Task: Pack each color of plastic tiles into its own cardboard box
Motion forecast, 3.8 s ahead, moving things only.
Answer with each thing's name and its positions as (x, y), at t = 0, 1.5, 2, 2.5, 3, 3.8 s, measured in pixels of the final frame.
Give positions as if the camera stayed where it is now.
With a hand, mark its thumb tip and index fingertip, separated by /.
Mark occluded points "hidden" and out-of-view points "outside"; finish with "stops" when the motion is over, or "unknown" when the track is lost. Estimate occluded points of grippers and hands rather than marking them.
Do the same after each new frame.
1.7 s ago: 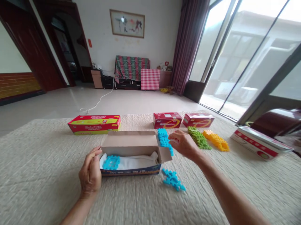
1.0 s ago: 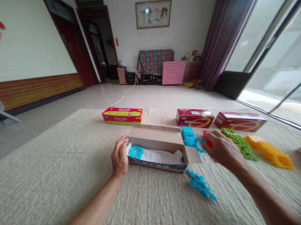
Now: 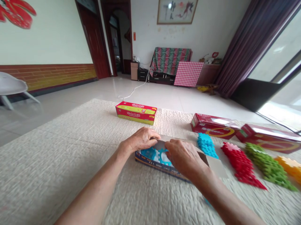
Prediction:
open blue cardboard box: (162, 160) (169, 163) stops
blue square frame tile: (165, 157) (167, 164) (167, 164) (167, 164) (167, 164) hidden
blue square frame tile: hidden hidden (217, 163) (226, 152) (200, 147) (167, 160)
left hand: (156, 141)/(161, 144) (156, 145)/(159, 150) unknown
right hand: (171, 152)/(171, 155) (221, 143)/(217, 144) (219, 160)/(213, 155) (226, 147)/(225, 144) (201, 144)/(201, 143) (186, 148)/(186, 153)

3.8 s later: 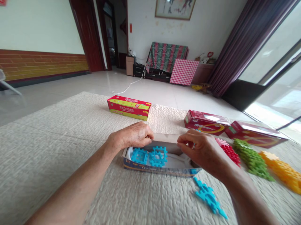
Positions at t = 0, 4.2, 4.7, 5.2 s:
open blue cardboard box: (161, 159) hidden hidden (154, 151)
blue lattice tile: hidden (203, 149) (199, 150) (192, 142)
right hand: (179, 143)/(179, 147) (207, 155)/(203, 145) (200, 156)/(199, 148) (194, 147)/(186, 133)

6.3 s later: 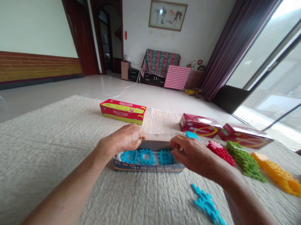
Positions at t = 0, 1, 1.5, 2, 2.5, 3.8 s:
open blue cardboard box: (148, 157) hidden hidden (150, 158) (136, 161) (149, 158)
blue tile with round hole: hidden (200, 155) (201, 155) (210, 149) (131, 152) (130, 156)
right hand: (175, 151)/(172, 150) (205, 148)/(199, 140) (199, 162)/(195, 152) (206, 152)/(206, 143) (136, 157)/(130, 146) (196, 161)/(193, 151)

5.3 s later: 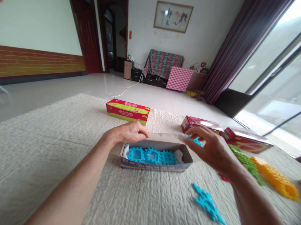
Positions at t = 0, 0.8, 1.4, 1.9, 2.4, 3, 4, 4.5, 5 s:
open blue cardboard box: (154, 157) (153, 158) (151, 158) (153, 157) (153, 157) (153, 158) (152, 157) (147, 160) (155, 158)
blue open-center tile: hidden hidden (198, 167) (207, 156) (173, 151) (168, 158) stops
solid blue square tile: hidden hidden hidden hidden hidden (195, 141) (191, 136) (142, 150) (136, 154)
right hand: (187, 139)/(186, 136) (200, 148)/(197, 143) (203, 160)/(200, 157) (206, 160)/(204, 152) (176, 160)/(172, 150) (208, 137)/(202, 133) (196, 143)/(190, 130) (147, 157)/(140, 147) (192, 132)/(189, 127)

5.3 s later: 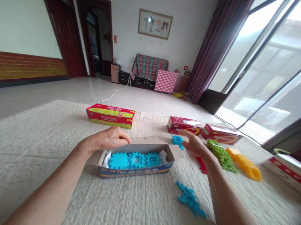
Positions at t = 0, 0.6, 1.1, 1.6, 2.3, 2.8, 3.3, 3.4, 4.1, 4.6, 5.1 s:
blue square frame tile: (178, 140) (179, 133) (141, 152) (136, 160) stops
blue square frame tile: hidden hidden hidden hidden hidden hidden hidden (177, 142) (157, 153) (153, 160) (153, 160)
right hand: (184, 141)/(177, 134) (177, 138)/(176, 133) (140, 161)/(135, 153) (162, 141)/(159, 140) (145, 154)/(144, 160) (178, 135)/(172, 132) unknown

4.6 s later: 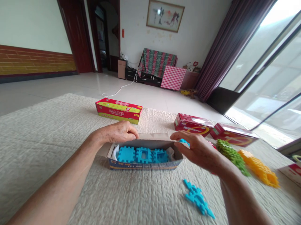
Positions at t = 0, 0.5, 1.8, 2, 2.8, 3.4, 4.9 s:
open blue cardboard box: (144, 156) (144, 156) (131, 159) (131, 159) (143, 156) (145, 156) (142, 157)
blue lattice tile: hidden (185, 140) (128, 151) (125, 153) stops
blue square frame tile: hidden hidden hidden hidden (185, 141) (166, 133) hidden
left hand: (133, 138)/(137, 143) (132, 138)/(136, 143) (127, 135)/(136, 139) (128, 134)/(136, 138) (133, 137)/(136, 141) stops
right hand: (179, 142)/(171, 140) (188, 143)/(181, 139) (133, 155)/(126, 146) (129, 154)/(123, 142) (188, 145)/(181, 139) (171, 141)/(166, 132) unknown

